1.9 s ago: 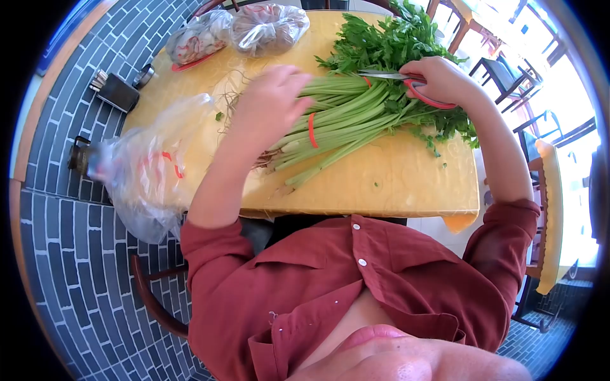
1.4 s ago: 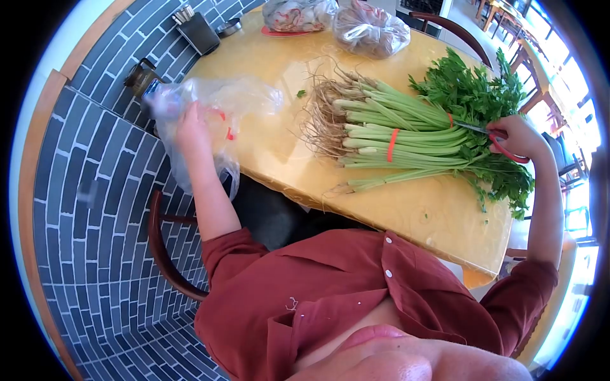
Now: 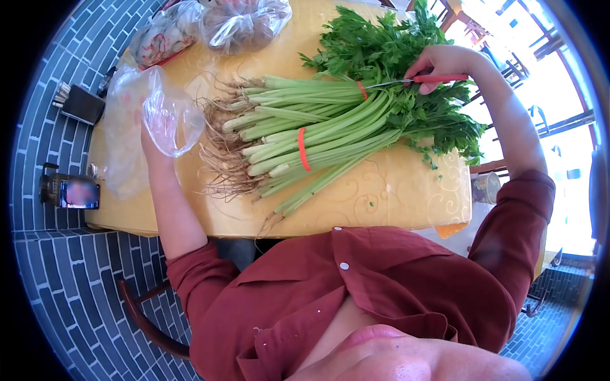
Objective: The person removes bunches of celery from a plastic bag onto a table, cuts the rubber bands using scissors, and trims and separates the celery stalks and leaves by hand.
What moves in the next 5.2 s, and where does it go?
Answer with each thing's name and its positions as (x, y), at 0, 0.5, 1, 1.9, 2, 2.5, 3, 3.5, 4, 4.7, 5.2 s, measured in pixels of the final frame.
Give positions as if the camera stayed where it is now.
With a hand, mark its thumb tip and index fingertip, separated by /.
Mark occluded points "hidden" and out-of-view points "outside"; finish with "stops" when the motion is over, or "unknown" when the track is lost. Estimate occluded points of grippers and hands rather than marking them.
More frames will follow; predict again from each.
red-handled scissors: (419, 80) (418, 77) (415, 67) (403, 76) (406, 75) (406, 76) (408, 81) (405, 80) (405, 80) (432, 132) (376, 199)
empty clear plastic bag with red print: (145, 119) (144, 122) (145, 120) (138, 134) (135, 142) (138, 140) (146, 127) (146, 119) (146, 119) (137, 128) (129, 148)
left hand: (173, 113)/(160, 97) (172, 119)/(163, 103) (174, 117)/(166, 104) (165, 114)/(168, 108) (167, 116)/(169, 106) (173, 115)/(171, 105) (179, 122)/(177, 111) (187, 114)/(182, 105) (187, 117)/(184, 103) (154, 113)/(169, 107) (130, 135)/(117, 120)
right hand: (424, 96)/(412, 81) (425, 93)/(415, 77) (420, 81)/(413, 76) (416, 84)/(415, 80) (415, 86)/(412, 81) (417, 85)/(413, 82) (423, 86)/(412, 88) (410, 88)/(402, 89) (409, 93)/(403, 91) (432, 152)/(419, 124) (392, 205)/(373, 187)

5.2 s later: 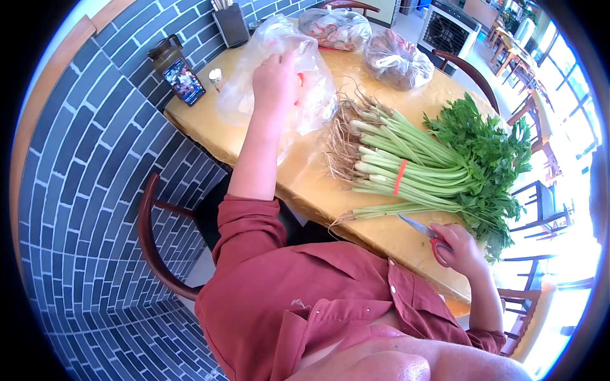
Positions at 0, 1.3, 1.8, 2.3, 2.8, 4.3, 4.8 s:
red-handled scissors: (433, 236) (430, 224) (432, 226) (432, 228) (438, 225) (433, 216) (431, 214)
empty clear plastic bag with red print: (284, 81) (266, 92) (266, 92) (264, 94) stops
large bunch of celery: (431, 167) (431, 167) (431, 167) (431, 167) (431, 167) (444, 147) (450, 154)
red rubber band: (399, 177) (399, 177) (399, 177) (399, 177) (399, 177) (395, 129) (412, 157)
small white-capped bottle: (216, 78) (210, 76) (213, 89) stops
left hand: (295, 74)/(295, 56) (208, 76)/(211, 65) (218, 89)/(216, 75) (253, 112)/(257, 102) (348, 191)/(361, 170) (392, 134)/(400, 113) (411, 109)/(417, 104)
right hand: (440, 248)/(436, 225) (437, 237)/(435, 217) (440, 239)/(437, 220) (440, 240)/(437, 221) (445, 238)/(443, 218) (443, 226)/(439, 211) (441, 227)/(441, 213)

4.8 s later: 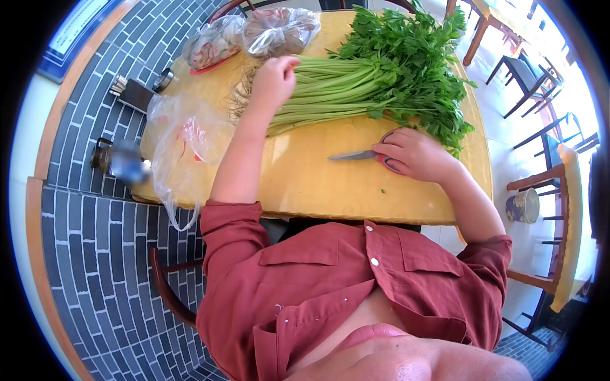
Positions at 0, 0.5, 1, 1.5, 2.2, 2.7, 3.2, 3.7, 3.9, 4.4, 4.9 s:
large bunch of celery: (357, 84) (357, 84) (364, 80) (355, 68) (356, 74) (346, 78) stops
single leafy celery plant: hidden hidden hidden hidden (357, 85) (342, 70) (282, 26) (246, 9) (323, 42) (323, 54) (339, 41)
red rubber band: (324, 112) (356, 129) (351, 137) stops
left hand: (291, 70)/(295, 61) (348, 124)/(361, 117) (327, 114)/(326, 74) (327, 97)/(323, 66) (338, 115)/(337, 98) (316, 92)/(309, 76) (269, 65)/(258, 48) (240, 53)/(225, 37) (292, 75)/(286, 53) (301, 73)/(292, 56) (305, 75)/(290, 57)
right hand: (391, 163)/(380, 150) (395, 165)/(384, 152) (401, 132)/(400, 116) (403, 102)/(399, 85) (402, 108)/(395, 95) (418, 95)/(427, 69) (419, 96)/(427, 69) (418, 99)/(422, 71) (417, 101)/(420, 74) (419, 107)/(425, 89) (403, 107)/(399, 100)

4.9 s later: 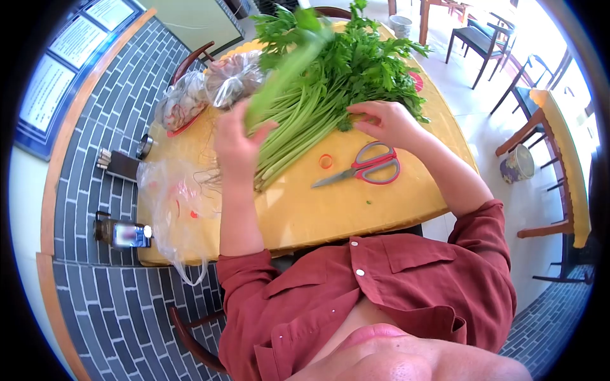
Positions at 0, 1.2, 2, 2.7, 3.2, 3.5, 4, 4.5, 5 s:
single leafy celery plant: (284, 78) (326, 122) (326, 122) (326, 122) (330, 124) (331, 125) stops
left hand: (264, 119)/(246, 106) (314, 149)/(307, 145) (319, 146)/(304, 137) (318, 148)/(304, 138) (317, 150)/(304, 142) stops
right hand: (361, 119)/(356, 113) (361, 114)/(363, 118) (368, 105)/(359, 101) (363, 114)/(356, 106) (363, 117)/(353, 107) (364, 114)/(357, 108) (366, 114)/(361, 107) stops

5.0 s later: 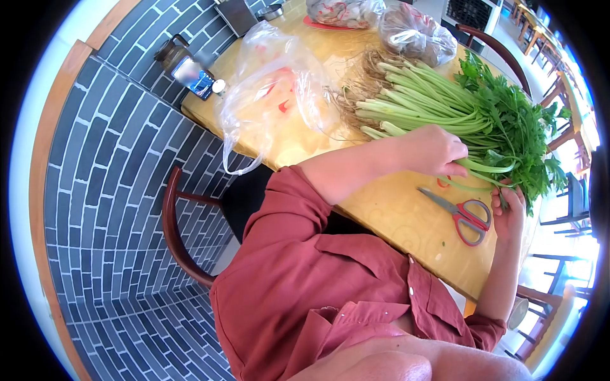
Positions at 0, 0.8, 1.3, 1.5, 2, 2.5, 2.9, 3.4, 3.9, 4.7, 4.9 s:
single leafy celery plant: (480, 170) (480, 172) (481, 166) (480, 166) (479, 172) (480, 182) (497, 170) (494, 166) (493, 158) (490, 162) (494, 163)
left hand: (461, 177)/(454, 158) (459, 178)/(454, 159) (462, 173)/(458, 156) (462, 174)/(458, 157) (451, 177)/(450, 162) (447, 185)/(450, 172) (465, 169)/(456, 161) (467, 169)/(454, 162) (469, 159)/(450, 150) (465, 177)/(460, 153) (464, 172)/(458, 149)
right hand: (504, 188)/(503, 180) (497, 183)/(496, 178) (496, 189)/(489, 185) (493, 189)/(489, 188) (500, 217)/(501, 201) (516, 186)/(514, 181) (525, 193)/(528, 182) (521, 191)/(526, 184) (513, 195)/(515, 184) (523, 188)/(523, 190) (504, 194)/(509, 174)

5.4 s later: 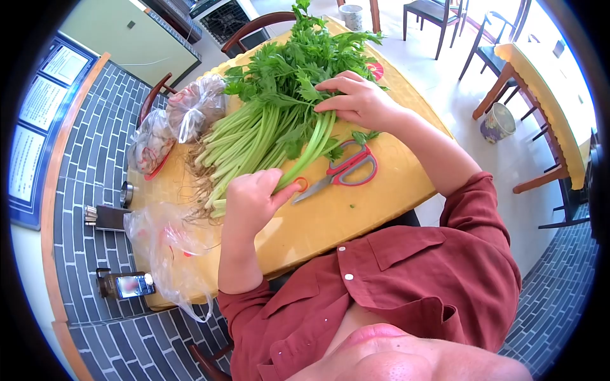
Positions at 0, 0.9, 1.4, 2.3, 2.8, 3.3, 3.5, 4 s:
single leafy celery plant: (313, 148) (316, 146) (312, 143) (313, 148) (304, 141) (302, 139) (301, 139) (306, 147)
left hand: (297, 188)/(278, 180) (292, 186)/(275, 177) (291, 186)/(272, 176) (290, 186)/(272, 178) (281, 186)/(264, 175) (282, 184)/(265, 174) (283, 183)/(265, 172) (281, 190)/(266, 179)
right hand: (339, 111)/(321, 105) (343, 97)/(341, 82) (340, 92)/(339, 92) (350, 110)/(339, 100) (356, 95)/(348, 101) (349, 95)/(345, 92) (347, 88)/(343, 84) (345, 103)/(333, 98)

